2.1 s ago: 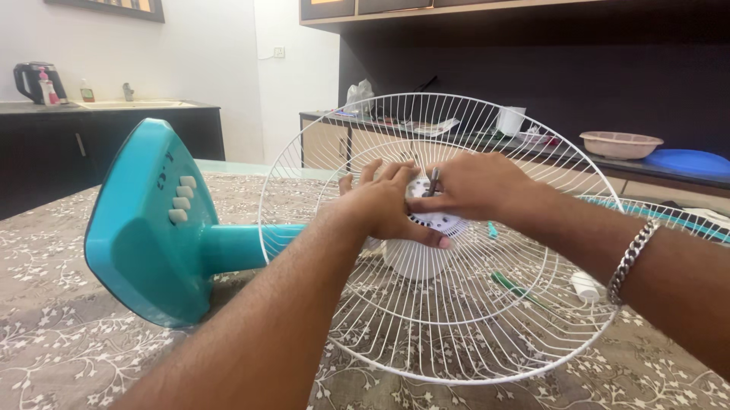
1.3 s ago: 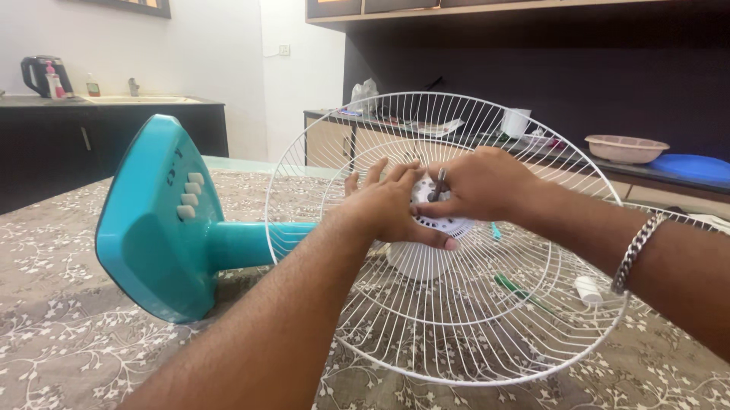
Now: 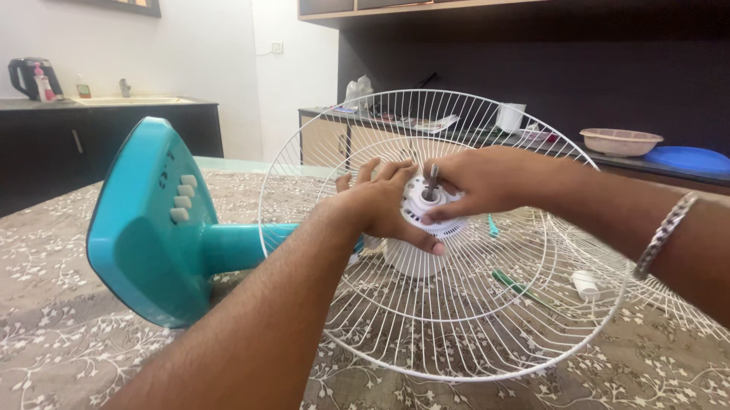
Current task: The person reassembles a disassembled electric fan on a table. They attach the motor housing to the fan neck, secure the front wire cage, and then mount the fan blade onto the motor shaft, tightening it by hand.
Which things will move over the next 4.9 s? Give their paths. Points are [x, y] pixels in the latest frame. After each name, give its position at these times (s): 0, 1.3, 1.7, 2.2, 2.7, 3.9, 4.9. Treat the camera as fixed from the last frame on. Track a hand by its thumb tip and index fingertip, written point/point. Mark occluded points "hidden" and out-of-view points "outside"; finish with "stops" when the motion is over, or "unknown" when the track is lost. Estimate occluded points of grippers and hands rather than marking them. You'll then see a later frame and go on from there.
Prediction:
right hand: [429, 219]/[437, 190] [443, 214]/[434, 182] [413, 216]/[450, 195] [447, 212]/[434, 189] [449, 211]/[429, 178] [426, 214]/[436, 188] [448, 221]/[435, 188]

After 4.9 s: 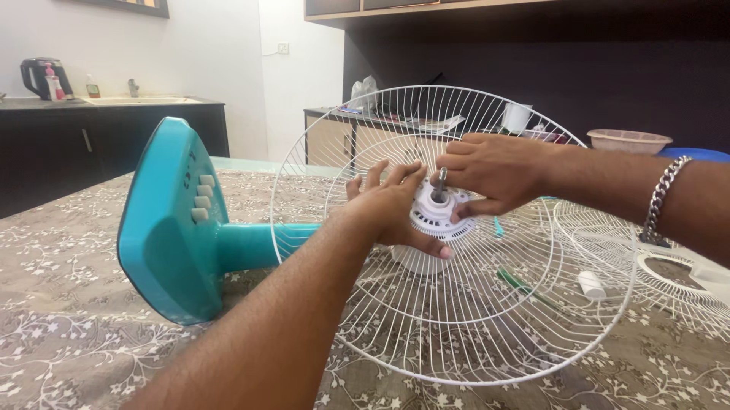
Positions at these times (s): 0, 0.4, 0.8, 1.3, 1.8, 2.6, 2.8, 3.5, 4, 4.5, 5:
teal table fan body: [205, 239] [205, 239] [205, 239] [205, 239] [205, 239] [216, 241] [221, 237] [234, 241] stops
white wire rear fan guard: [447, 224] [444, 224] [442, 223] [439, 220] [430, 218] [434, 217] [435, 214] [443, 220] stops
translucent three-blade fan propeller: [721, 265] [721, 265] [721, 265] [721, 265] [721, 265] [721, 265] [721, 265] [721, 265] outside [564, 157] [480, 175]
left hand: [444, 269]/[418, 169] [439, 272]/[416, 169] [444, 270]/[413, 171] [447, 268]/[412, 171] [439, 249]/[403, 170] [278, 166]/[281, 178] [285, 156]/[287, 165] [318, 144]/[299, 121] [384, 156]/[376, 142] [358, 101]/[387, 134] [453, 163]/[433, 179]
right hand: [455, 221]/[443, 188] [443, 222]/[445, 189] [423, 221]/[454, 197] [412, 213]/[449, 208] [538, 168]/[602, 131] [587, 185]/[565, 184] [586, 190]/[563, 189] [701, 286]/[717, 279] [705, 245]/outside [557, 238]/[585, 139] [497, 247]/[514, 149]

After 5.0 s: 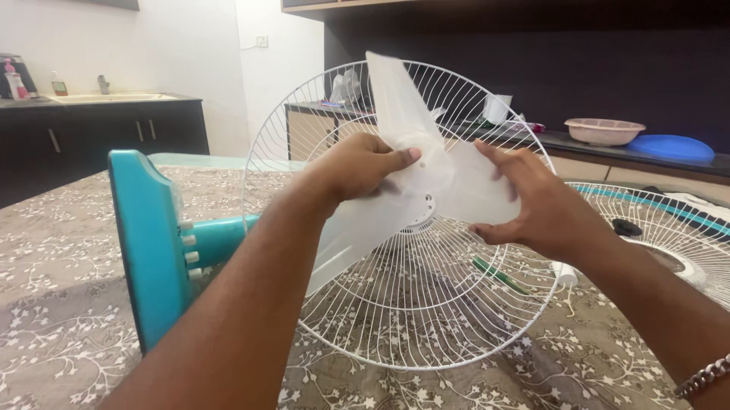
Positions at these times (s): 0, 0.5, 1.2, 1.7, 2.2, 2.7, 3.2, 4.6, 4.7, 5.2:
translucent three-blade fan propeller: [422, 167] [411, 181] [404, 182] [404, 182] [404, 182] [404, 182] [418, 181] [433, 186] [431, 186] [426, 185]
black blade cap: [626, 228] [624, 235] [622, 241] [644, 225] [491, 110] [431, 158] [412, 166] [423, 175] stops
left hand: [418, 157]/[401, 174] [410, 173]/[393, 179] [353, 92]/[330, 104] [362, 96]/[349, 94] [440, 161]/[441, 100] [455, 179]/[438, 139] [436, 181]/[411, 157] [434, 182]/[404, 168] [438, 175]/[401, 157] [430, 190]/[405, 177]
right hand: [463, 238]/[478, 142] [542, 166]/[536, 148] [616, 234]/[646, 213] [623, 216]/[626, 222] [518, 81]/[489, 113] [463, 134]/[455, 142] [469, 194]/[466, 164] [459, 203]/[475, 222] [459, 201]/[476, 217] [471, 183]/[492, 202]

